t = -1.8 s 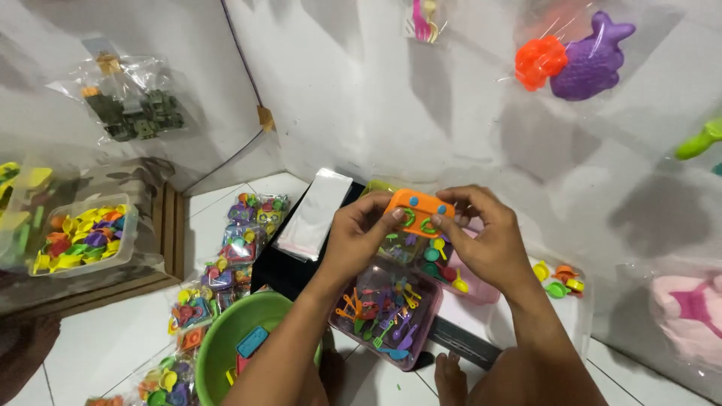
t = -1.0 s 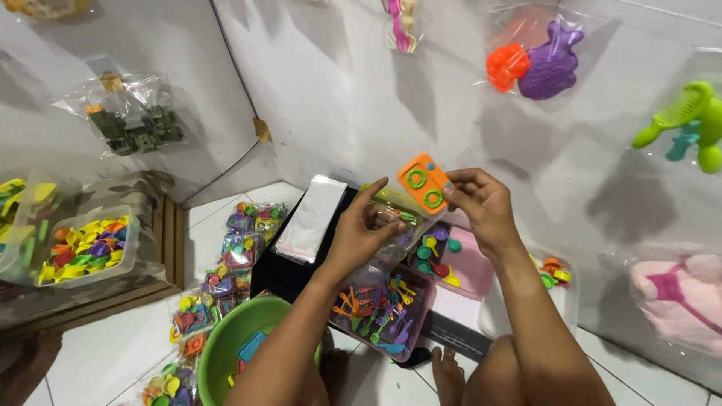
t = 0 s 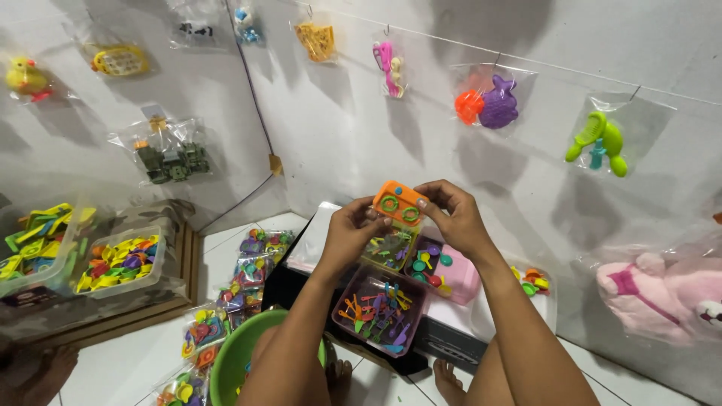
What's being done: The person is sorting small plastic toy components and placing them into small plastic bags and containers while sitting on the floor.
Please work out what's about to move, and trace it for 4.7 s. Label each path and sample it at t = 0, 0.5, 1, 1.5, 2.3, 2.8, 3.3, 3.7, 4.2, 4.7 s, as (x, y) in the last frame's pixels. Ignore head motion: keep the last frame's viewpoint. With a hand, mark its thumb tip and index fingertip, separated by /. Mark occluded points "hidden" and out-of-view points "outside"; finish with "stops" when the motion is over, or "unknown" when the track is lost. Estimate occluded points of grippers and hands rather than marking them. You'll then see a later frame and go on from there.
orange toy stove: (400, 204) (402, 206) (403, 207) (406, 203) (403, 214) (411, 224) (409, 226) (411, 219) (404, 218) (398, 229)
left hand: (393, 222)/(381, 200) (395, 229)/(386, 209) (387, 225)/(379, 205) (380, 213)/(378, 211) (381, 215)/(379, 210) (389, 221)/(381, 213) (391, 224)/(385, 215) (393, 224)/(386, 204) (387, 216)/(381, 197) (380, 209)/(379, 207)
right hand: (416, 204)/(415, 191) (410, 211)/(411, 195) (416, 209)/(412, 191) (418, 207)/(418, 195) (413, 218)/(414, 204) (414, 218)/(412, 206) (412, 221)/(407, 209) (406, 219)/(411, 186) (409, 218)/(414, 212) (404, 221)/(409, 201)

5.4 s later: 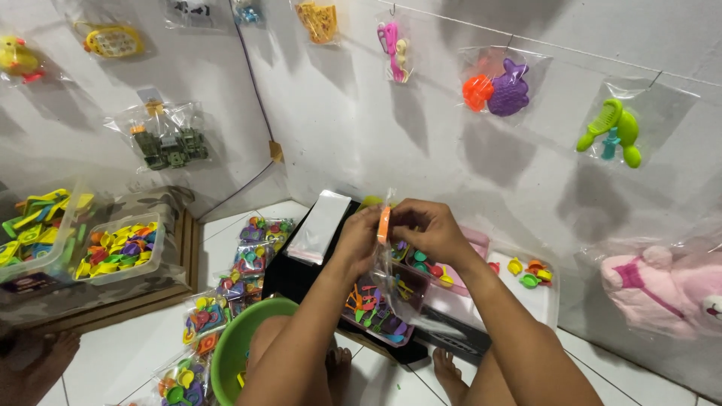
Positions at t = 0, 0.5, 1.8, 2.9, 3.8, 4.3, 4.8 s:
orange toy stove: (385, 224) (390, 219) (406, 207) (406, 218) (404, 222) (409, 225) (402, 225)
clear plastic bag: (395, 262) (396, 259) (395, 250) (399, 262) (396, 257) (405, 211) (406, 211)
left hand: (385, 207)/(384, 210) (380, 204)/(382, 203) (379, 199)/(384, 193) (389, 215)/(385, 215) (379, 213)/(382, 206) (400, 207)/(401, 203) (382, 206)/(384, 199)
right hand: (389, 233)/(389, 221) (396, 225)/(396, 218) (415, 197)/(415, 186) (419, 201)/(415, 199) (417, 198)/(415, 198) (418, 200)/(426, 173) (466, 203)/(464, 204)

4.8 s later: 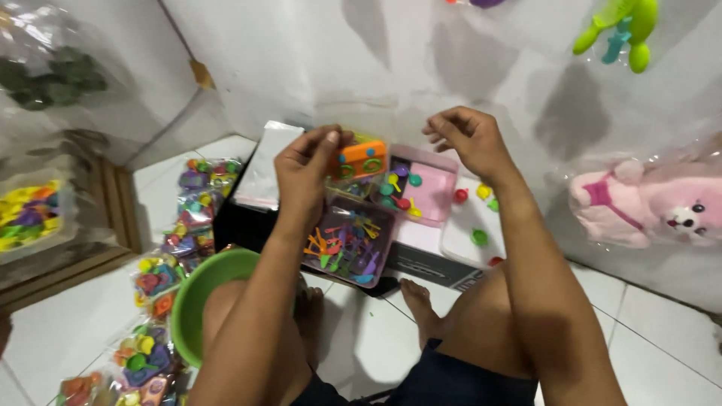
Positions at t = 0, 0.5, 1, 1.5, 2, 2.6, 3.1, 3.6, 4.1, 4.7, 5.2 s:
orange toy stove: (361, 159) (359, 163) (370, 164) (370, 168) (379, 176) (387, 184) (387, 185) (387, 183) (385, 183) (381, 181) (365, 181)
clear plastic bag: (363, 141) (362, 155) (371, 151) (373, 155) (380, 165) (388, 171) (386, 171) (386, 168) (386, 168) (391, 166) (378, 161)
pink toy pot: (460, 196) (460, 196) (449, 210) (469, 177) (466, 112) (427, 95) (416, 112) (404, 129) (403, 131) (403, 151) (396, 144)
left hand: (332, 137)/(334, 127) (338, 138)/(338, 131) (351, 141)/(347, 134) (354, 143)/(352, 135) (365, 152)/(363, 145) (377, 160)/(375, 154) (376, 157)/(377, 153) (378, 156)/(378, 154) (380, 156)/(381, 154) (378, 159)/(382, 156) (354, 142)/(363, 140)
right hand: (436, 122)/(433, 122) (457, 198)/(453, 189) (451, 206)/(446, 205) (474, 181)/(473, 175) (466, 131)/(471, 124) (408, 141)/(413, 125) (408, 142)/(414, 143) (402, 165)/(407, 138) (403, 163)/(404, 152) (411, 151)/(414, 154) (473, 203)/(474, 203)

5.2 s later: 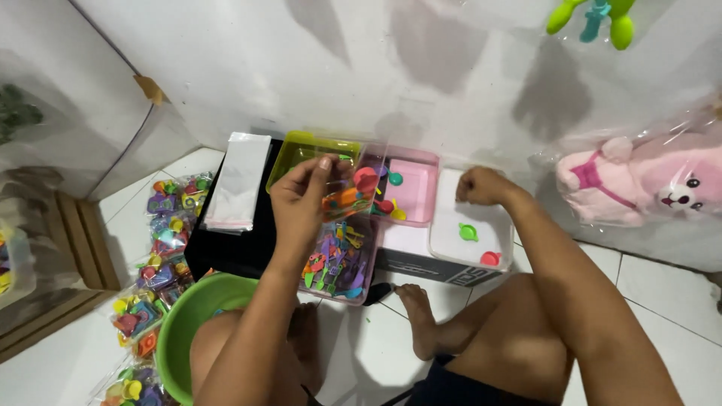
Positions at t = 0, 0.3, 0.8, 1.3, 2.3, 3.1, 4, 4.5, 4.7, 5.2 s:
orange toy stove: (344, 201) (337, 203) (321, 210) (322, 208) (359, 222) (354, 213) (351, 208) (327, 207) (344, 214) (355, 209)
clear plastic bag: (355, 178) (345, 178) (322, 182) (324, 187) (362, 199) (354, 191) (348, 179) (337, 174) (345, 175) (345, 150)
pink toy pot: (365, 178) (357, 176) (340, 184) (340, 184) (379, 208) (370, 192) (361, 196) (357, 201) (356, 203) (365, 191)
yellow toy frying pan: (398, 213) (398, 213) (386, 208) (364, 150) (345, 120) (320, 157) (279, 172) (276, 189) (275, 186) (286, 171)
left hand: (326, 161)/(336, 157) (314, 159)/(325, 155) (295, 167)/(304, 164) (297, 164)/(308, 161) (358, 185)/(363, 184) (330, 169)/(337, 165) (326, 162)/(330, 156) (306, 150)/(313, 143) (332, 168)/(317, 140) (354, 201)/(340, 165)
right hand: (462, 198)/(462, 198) (434, 188)/(434, 186) (399, 207)/(397, 203) (393, 151)/(395, 141) (388, 161)/(379, 161) (381, 168)/(385, 161) (370, 158)/(374, 154) (361, 181)/(362, 169) (363, 170)/(364, 160) (366, 178)/(370, 167)

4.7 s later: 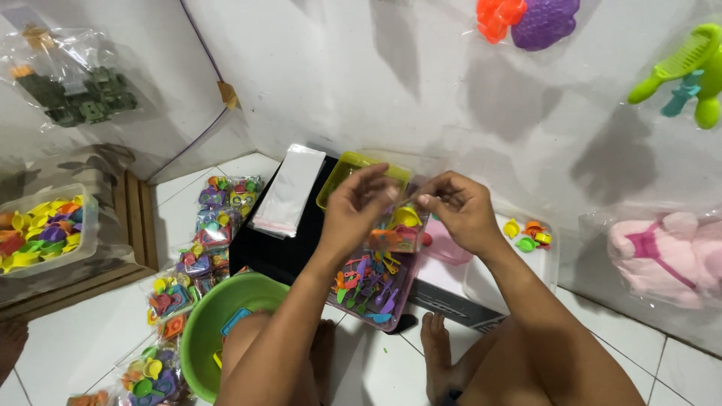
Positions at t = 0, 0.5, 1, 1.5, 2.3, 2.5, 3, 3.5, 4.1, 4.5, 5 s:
orange toy stove: (394, 239) (405, 237) (405, 239) (410, 238) (389, 232) (382, 228) (319, 215) (306, 219) (314, 223) (280, 218) (264, 227)
clear plastic bag: (402, 203) (406, 179) (399, 176) (405, 182) (405, 174) (406, 176) (339, 167) (329, 164) (329, 165) (293, 161) (280, 167)
pink toy pot: (407, 231) (418, 221) (420, 213) (427, 216) (412, 214) (399, 218) (333, 201) (322, 208) (330, 208) (298, 201) (284, 213)
yellow toy frying pan: (405, 215) (408, 200) (403, 191) (410, 202) (386, 220) (378, 219) (314, 209) (301, 214) (307, 213) (276, 212) (261, 222)
left hand: (395, 195)/(384, 166) (405, 229)/(396, 192) (409, 232)/(400, 182) (411, 223)/(409, 190) (378, 183)/(387, 175) (374, 187)/(383, 174) (312, 175)/(310, 165) (301, 177)/(302, 170) (299, 177)/(301, 169) (259, 172)/(260, 165) (247, 183)/(249, 175)
right hand: (420, 201)/(423, 192) (422, 209)/(428, 200) (420, 202)/(421, 184) (421, 199)/(424, 192) (424, 182)/(428, 181) (421, 183)/(424, 178) (373, 234)/(372, 232) (327, 281)/(329, 269) (328, 279)/(332, 270) (370, 208)/(370, 205) (367, 217)/(365, 216)

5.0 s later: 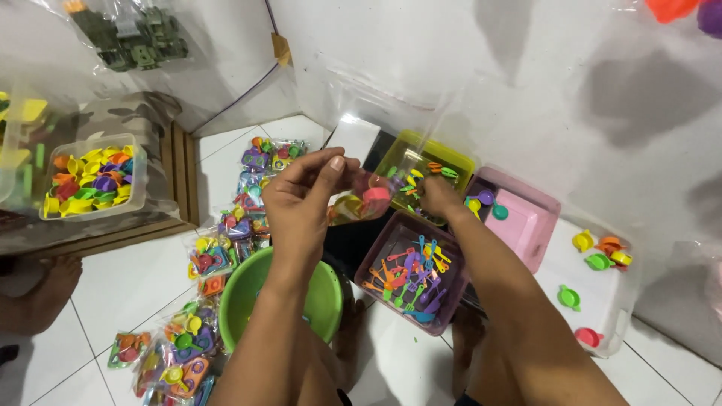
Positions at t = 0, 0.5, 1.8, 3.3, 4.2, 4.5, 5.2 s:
orange toy stove: (352, 212) (336, 198) (345, 189) (346, 192) (344, 190) (357, 197) (443, 198)
clear plastic bag: (378, 144) (360, 134) (370, 121) (369, 127) (365, 123) (390, 134) (476, 155)
pink toy pot: (376, 198) (359, 180) (366, 175) (366, 177) (362, 176) (373, 182) (459, 189)
yellow toy frying pan: (349, 206) (334, 190) (341, 184) (341, 187) (338, 184) (350, 186) hidden
tiny green toy piece: hidden hidden hidden hidden hidden (450, 131) (531, 101)
left hand: (339, 159)/(340, 149) (323, 142)/(324, 134) (336, 138)/(336, 130) (335, 142)/(336, 132) (334, 139)/(334, 131) (356, 139)/(359, 134) (458, 149)/(456, 141)
right hand: (423, 199)/(419, 197) (420, 188)/(417, 184) (423, 182)/(423, 180) (426, 193)/(424, 183) (414, 183)/(414, 181) (455, 131)/(457, 121) (547, 99)/(542, 88)

